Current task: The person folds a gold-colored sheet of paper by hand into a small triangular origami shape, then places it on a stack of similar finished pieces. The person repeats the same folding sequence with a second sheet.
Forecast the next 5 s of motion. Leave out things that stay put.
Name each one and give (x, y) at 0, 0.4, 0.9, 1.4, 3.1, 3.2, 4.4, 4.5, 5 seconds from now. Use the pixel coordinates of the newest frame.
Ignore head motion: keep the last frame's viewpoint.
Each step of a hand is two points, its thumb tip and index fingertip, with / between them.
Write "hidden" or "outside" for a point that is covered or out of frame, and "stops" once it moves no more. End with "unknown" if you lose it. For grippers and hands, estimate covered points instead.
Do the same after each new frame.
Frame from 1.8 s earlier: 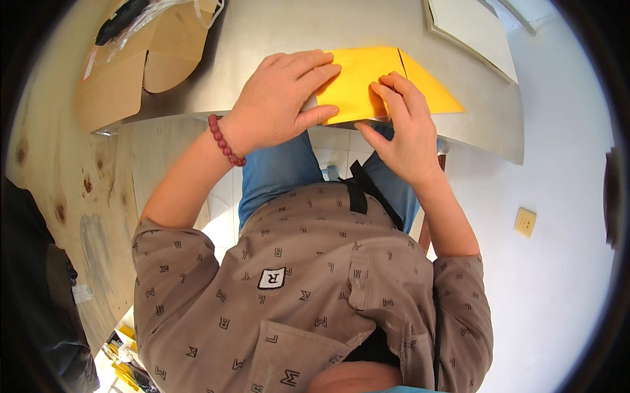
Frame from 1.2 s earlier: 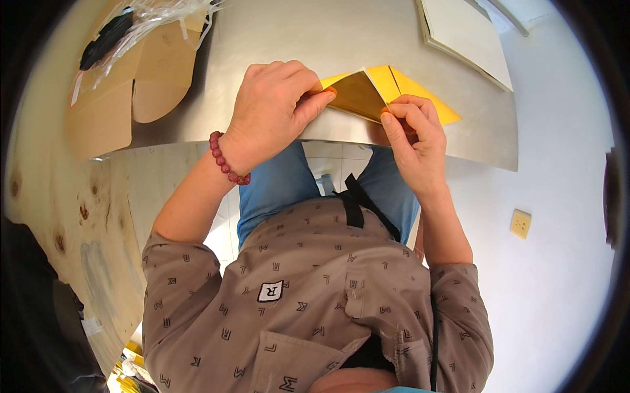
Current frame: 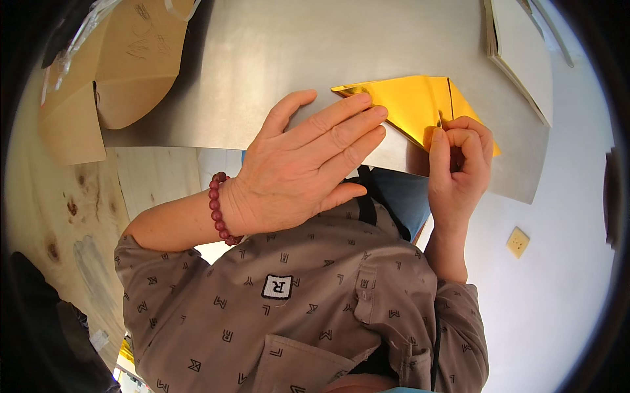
gold foil paper sheet: (423, 106) (425, 109) (425, 109) (420, 110) (415, 106) (415, 107) (407, 101) (409, 100) (406, 92)
left hand: (348, 185)/(374, 132) (353, 192)/(379, 128) (352, 193)/(382, 124) (348, 191)/(365, 117) (357, 182)/(365, 105) (357, 181)/(366, 105) (357, 149)/(367, 92) (359, 145)/(372, 93) (360, 144)/(368, 93)
right hand: (435, 132)/(439, 141) (438, 134)/(442, 145) (438, 134)/(444, 145) (429, 136)/(439, 145) (426, 135)/(423, 96) (427, 134)/(424, 96) (423, 117)/(421, 88) (424, 118)/(423, 89) (389, 144)/(392, 118)

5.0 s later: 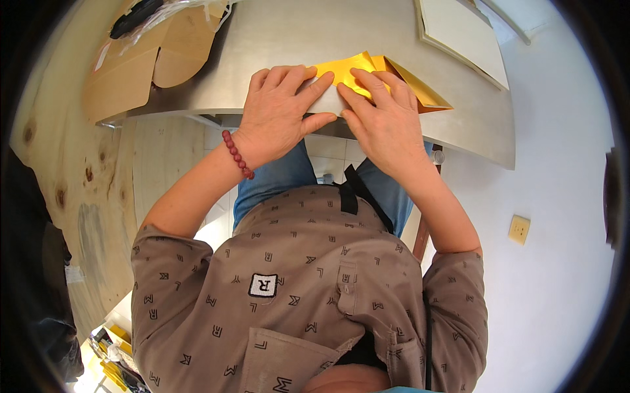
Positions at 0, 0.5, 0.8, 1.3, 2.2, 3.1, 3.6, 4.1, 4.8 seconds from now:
gold foil paper sheet: (354, 71) (381, 85) (381, 89) (383, 81) (376, 82) (384, 84) (374, 82) stops
left hand: (330, 117)/(329, 77) (324, 116)/(327, 77) (322, 116)/(326, 84) (321, 61)/(322, 54) (374, 109)/(366, 60) (373, 107)/(366, 60) (379, 110)/(373, 62) (353, 107)/(357, 68) (273, 95)/(271, 64)
right hand: (351, 112)/(347, 90) (399, 144)/(398, 121) (419, 126)/(436, 93) (431, 87)/(424, 74) (387, 108)/(408, 99) (451, 99)/(468, 102) (389, 81)/(386, 61) (392, 82)/(389, 60) (393, 86)/(389, 63)

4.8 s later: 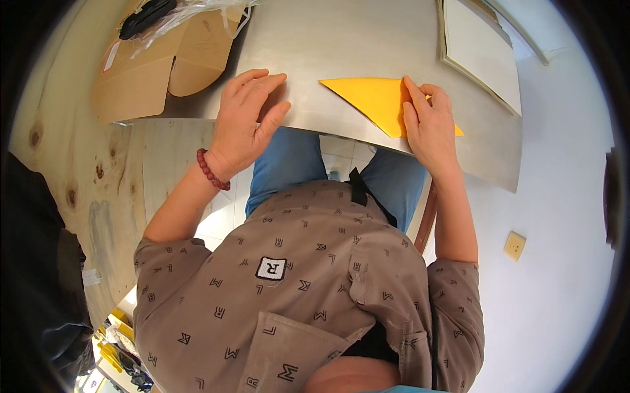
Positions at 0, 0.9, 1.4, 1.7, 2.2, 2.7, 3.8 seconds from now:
gold foil paper sheet: (392, 103) (391, 94) (383, 69) (386, 73) (386, 75) stops
left hand: (291, 110)/(291, 78) (339, 123)/(348, 94) (364, 130)/(367, 92) (369, 132)/(373, 94) (372, 136)/(378, 98) stops
right hand: (408, 105)/(407, 81) (417, 119)/(415, 109) (389, 53)/(394, 41) (393, 61)/(399, 49) (390, 60)/(396, 47) stops

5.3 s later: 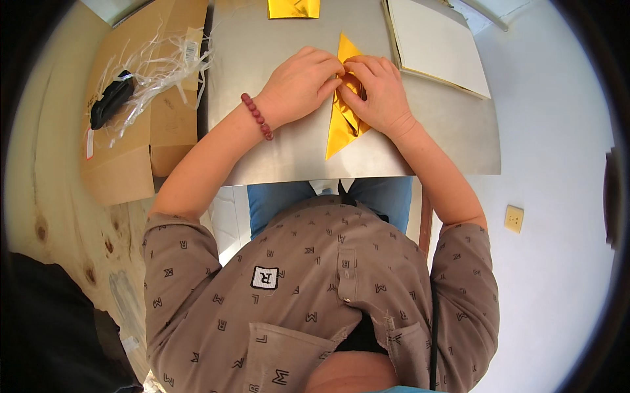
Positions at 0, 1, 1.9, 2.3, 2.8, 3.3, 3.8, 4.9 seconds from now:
gold foil paper sheet: (345, 100) (346, 92) (347, 98) (349, 97) (349, 97) (350, 98) (350, 101) (345, 129)
left hand: (335, 83)/(337, 73) (334, 93)/(343, 64) (335, 92)/(343, 65) (335, 91)/(344, 63) (335, 91)/(344, 64) (334, 89)/(344, 62) (334, 88)/(344, 61) (331, 134)/(340, 93)
right hand: (344, 86)/(347, 69) (346, 101)/(358, 64) (356, 110)/(358, 81) (364, 131)/(357, 107) (358, 138)/(349, 114) (369, 149)/(356, 128) (371, 150)/(360, 133) (355, 178)/(354, 153)

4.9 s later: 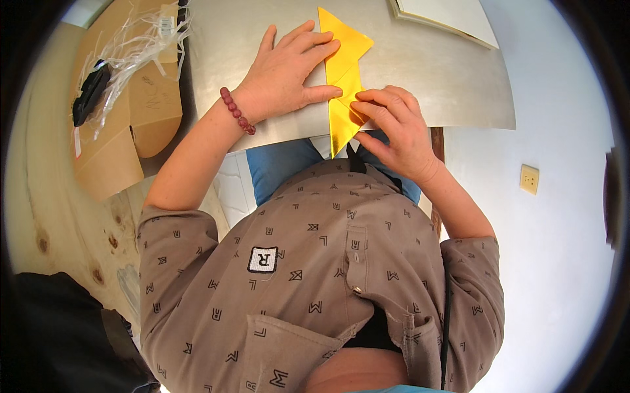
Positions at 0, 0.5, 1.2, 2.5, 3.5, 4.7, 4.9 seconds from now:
gold foil paper sheet: (345, 81) (346, 86) (347, 71) (362, 96) (344, 45) (338, 47) (338, 47)
left hand: (330, 89)/(335, 44) (331, 102)/(336, 49) (324, 90)/(331, 52) (353, 113)/(346, 71) (339, 61)/(346, 60) (335, 65)/(341, 63) (334, 65)/(339, 64)
right hand: (361, 133)/(357, 105) (366, 134)/(361, 114) (358, 101)/(374, 109) (374, 138)/(365, 131) (385, 79)/(383, 68) (391, 70)/(383, 73) (392, 71)/(382, 73)

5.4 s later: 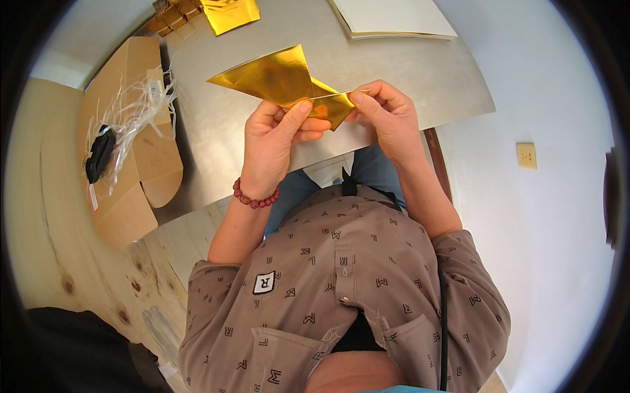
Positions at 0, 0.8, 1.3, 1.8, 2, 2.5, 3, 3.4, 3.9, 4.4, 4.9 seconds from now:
gold foil paper sheet: (299, 87) (301, 88) (306, 82) (305, 84) (305, 82) (310, 79) (310, 72) (313, 69) (312, 74) stops
left hand: (301, 103)/(308, 98) (302, 104)/(307, 98) (306, 98)/(311, 94) (304, 99)/(311, 95) (304, 99)/(311, 97) (305, 92)/(311, 97) (308, 84)/(314, 88) (312, 81)/(318, 87) (309, 85)/(319, 83) (310, 89)/(317, 88) (313, 91)/(314, 91)
right hand: (353, 94)/(349, 97) (369, 89)/(352, 94) (353, 100)/(349, 102) (351, 97)/(351, 105) (355, 96)/(351, 107) (349, 101)/(344, 104) (346, 102)/(341, 96) (344, 101)/(340, 93) (349, 104)/(345, 96) (377, 87)/(371, 88) (333, 107)/(334, 94)

